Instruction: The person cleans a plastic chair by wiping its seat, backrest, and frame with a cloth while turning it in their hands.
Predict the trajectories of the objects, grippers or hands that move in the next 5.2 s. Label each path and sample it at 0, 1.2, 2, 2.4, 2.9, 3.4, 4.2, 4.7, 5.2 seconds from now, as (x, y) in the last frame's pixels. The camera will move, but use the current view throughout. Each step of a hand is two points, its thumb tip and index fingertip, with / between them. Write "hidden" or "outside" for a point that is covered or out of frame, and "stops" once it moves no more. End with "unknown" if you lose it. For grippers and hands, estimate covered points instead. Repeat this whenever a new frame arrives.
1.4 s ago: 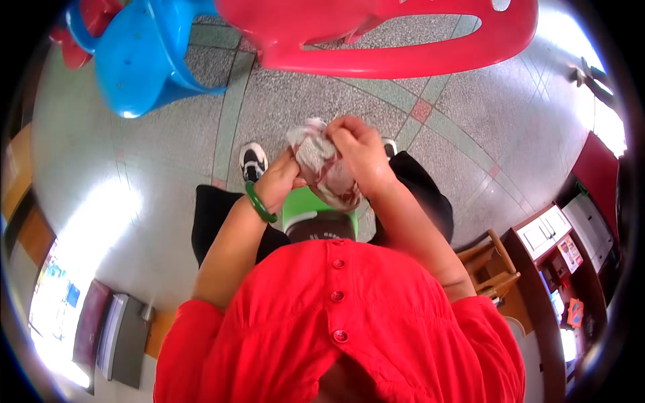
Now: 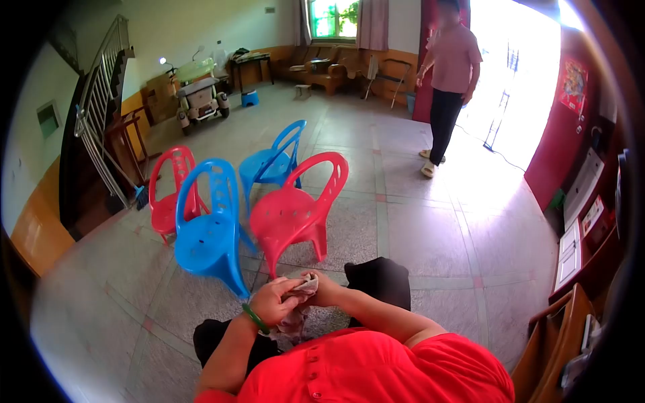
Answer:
stained whitish cloth: (297, 302) (255, 285) (257, 288) (254, 299) (261, 304) (263, 311) (313, 254) (300, 221) (313, 259)
red plastic chair: (294, 212) (294, 212) (294, 212) (294, 212) (286, 219) (315, 239) (329, 215) (331, 209) (327, 219)
left hand: (297, 300)/(300, 282) (240, 271)/(260, 262) (252, 271)/(266, 269) (245, 284)/(252, 287) (240, 281)/(256, 285) (247, 284)/(263, 291) (324, 265)/(326, 254) (322, 223)/(316, 209) (316, 275)/(323, 266)
right hand: (300, 300)/(295, 284) (258, 275)/(246, 279) (271, 283)/(267, 279) (322, 229)/(324, 235) (318, 218)/(319, 221) (352, 234)/(354, 237) (374, 204)/(388, 199) stops

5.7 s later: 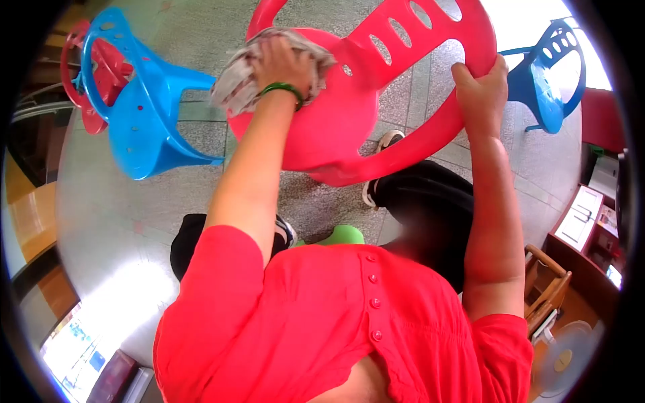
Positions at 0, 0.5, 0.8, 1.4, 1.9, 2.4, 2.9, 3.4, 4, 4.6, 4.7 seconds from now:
stained whitish cloth: (267, 69) (336, 113) (277, 149) (266, 71) (304, 151) (299, 151) (239, 41) outside (508, 67) (478, 8) (508, 71)
red plastic chair: (351, 81) (343, 80) (338, 87) (336, 86) (332, 101) (345, 95) (344, 73) (358, 61) (345, 71) (383, 87) (363, 84)
left hand: (305, 53)/(282, 36) (362, 142)/(374, 122) (299, 170)/(312, 163) (269, 53)/(260, 33) (305, 169)/(304, 148) (282, 141)/(290, 126) (209, 28)/(225, 18) outside (470, 61)/(488, 57) outside (489, 65)/(505, 67)
right hand: (461, 64)/(482, 58) (459, 61)/(483, 59) (451, 57)/(480, 57) (457, 58)/(483, 58) (451, 53)/(479, 53) (455, 64)/(475, 57) (457, 66)/(476, 58) (456, 68)/(473, 59) (440, 70)/(453, 56) (509, 69)/(462, 44) (514, 76)/(473, 48)

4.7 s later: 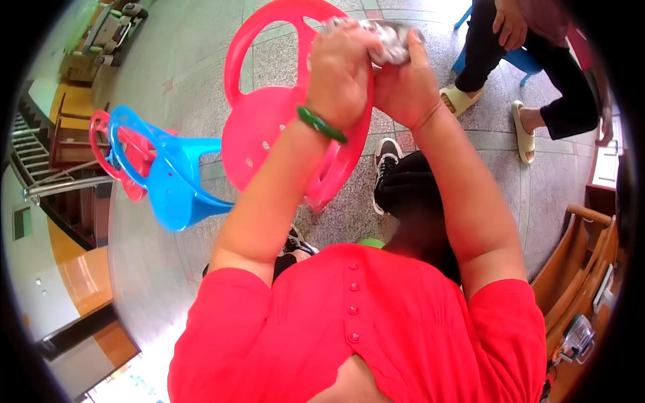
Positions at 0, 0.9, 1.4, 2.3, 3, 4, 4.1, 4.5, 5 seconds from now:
stained whitish cloth: (381, 40) (287, 199) (261, 105) (358, 61) (325, 23) (285, 109) (277, 109) (293, 172) (287, 68)
red plastic chair: (292, 116) (293, 125) (298, 137) (270, 131) (279, 142) (271, 148) (265, 144) stops
left hand: (361, 49)/(375, 40) (258, 166)/(266, 158) (248, 61)/(253, 58) (368, 83)/(359, 82) (341, 53)/(334, 60) (297, 119)/(290, 104) (299, 131)/(297, 120) (282, 145)/(295, 140) (321, 84)/(322, 61)
right hand: (412, 37)/(355, 42) (342, 51)/(353, 39) (328, 93)/(332, 68) (322, 108)/(329, 74) (343, 99)/(340, 66) (327, 69)/(325, 64) (325, 67)/(322, 63) (334, 58)/(327, 62) (338, 58)/(329, 63)

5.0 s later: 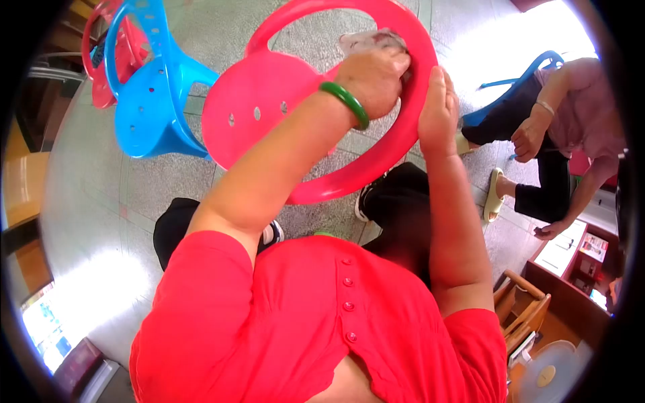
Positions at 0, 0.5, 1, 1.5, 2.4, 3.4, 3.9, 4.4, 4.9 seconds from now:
stained whitish cloth: (375, 44) (337, 135) (362, 53) (329, 133) (327, 121) (290, 126) (314, 83) (294, 150) (372, 107)
red plastic chair: (312, 101) (314, 101) (299, 100) (308, 100) (307, 101) (299, 109) (293, 104) (302, 110) (293, 121)
left hand: (400, 79)/(410, 60) (329, 128)/(346, 118) (366, 88)/(380, 63) (321, 115)/(339, 104) (321, 114)/(339, 107) (284, 108)/(300, 101) (322, 106)/(328, 85) (272, 158)/(283, 162) (386, 163)/(375, 124)
right hand: (437, 71)/(419, 67) (426, 70)/(418, 63) (423, 70)/(419, 64) (421, 68)/(416, 63) (418, 67)/(412, 64) (418, 63)/(411, 59) (419, 60)/(412, 54) (409, 51)/(401, 43) (423, 51)/(415, 42)

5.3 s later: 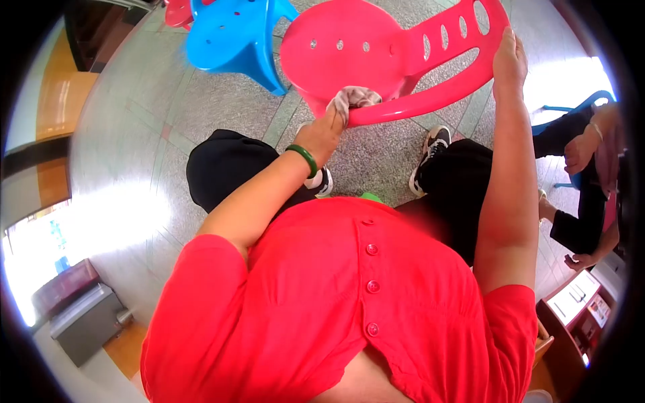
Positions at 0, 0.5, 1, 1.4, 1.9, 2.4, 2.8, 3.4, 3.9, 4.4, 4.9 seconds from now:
stained whitish cloth: (352, 101) (305, 127) (276, 119) (287, 116) (422, 81) (390, 24) (400, 104) (322, 62) (436, 24) (378, 109) (399, 10)
red plastic chair: (381, 52) (379, 51) (398, 52) (433, 59) (432, 48) (439, 55) (433, 52) (429, 48) (427, 45) (418, 30) (430, 36)
left hand: (340, 132)/(344, 110) (296, 99)/(299, 103) (245, 84)/(264, 85) (272, 80)/(286, 84) (413, 113)/(426, 101) (398, 42)/(403, 41) (383, 129)/(397, 127) (306, 41)/(319, 38) (458, 45)/(463, 39) (372, 136)/(385, 125) (418, 32)/(427, 19)
right hand: (509, 29)/(501, 26) (437, 93)/(440, 96) (442, 81)/(436, 84) (498, 94)/(496, 103) (481, 105)/(496, 123) (478, 97)/(494, 116) (477, 95)/(491, 110) (471, 46)/(466, 58) (484, 21)/(477, 26) (481, 2)/(475, 13) (476, 17)/(474, 23)

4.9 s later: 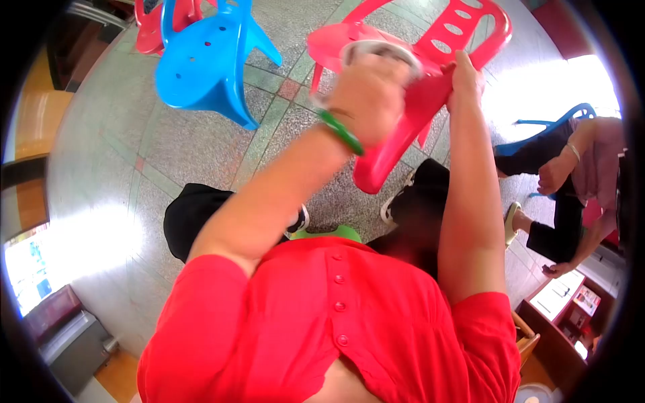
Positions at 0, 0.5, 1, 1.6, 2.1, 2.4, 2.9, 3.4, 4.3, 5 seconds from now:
stained whitish cloth: (381, 58) (350, 20) (307, 112) (351, 144) (335, 158) (342, 54) (349, 66) (402, 98) (328, 82) (308, 177)
red plastic chair: (408, 76) (428, 75) (404, 78) (377, 65) (397, 70) (408, 69) (415, 68) (409, 66) (402, 62) (409, 57)
left hand: (399, 84)/(410, 70) (350, 28)/(349, 20) (320, 78)/(317, 83) (333, 101)/(341, 112) (333, 109)/(344, 114) (344, 28)/(344, 30) (361, 88)/(353, 67) (413, 132)/(406, 105) (344, 107)/(341, 86) (318, 157)/(313, 154)
right hand: (458, 53)/(455, 58) (481, 82)/(478, 86) (466, 81)/(463, 77) (395, 138)/(397, 142) (438, 101)/(433, 100) (443, 94)/(438, 94) (454, 85)/(451, 85) (459, 90)/(450, 89) (453, 75)/(444, 71) (458, 86)/(448, 81)

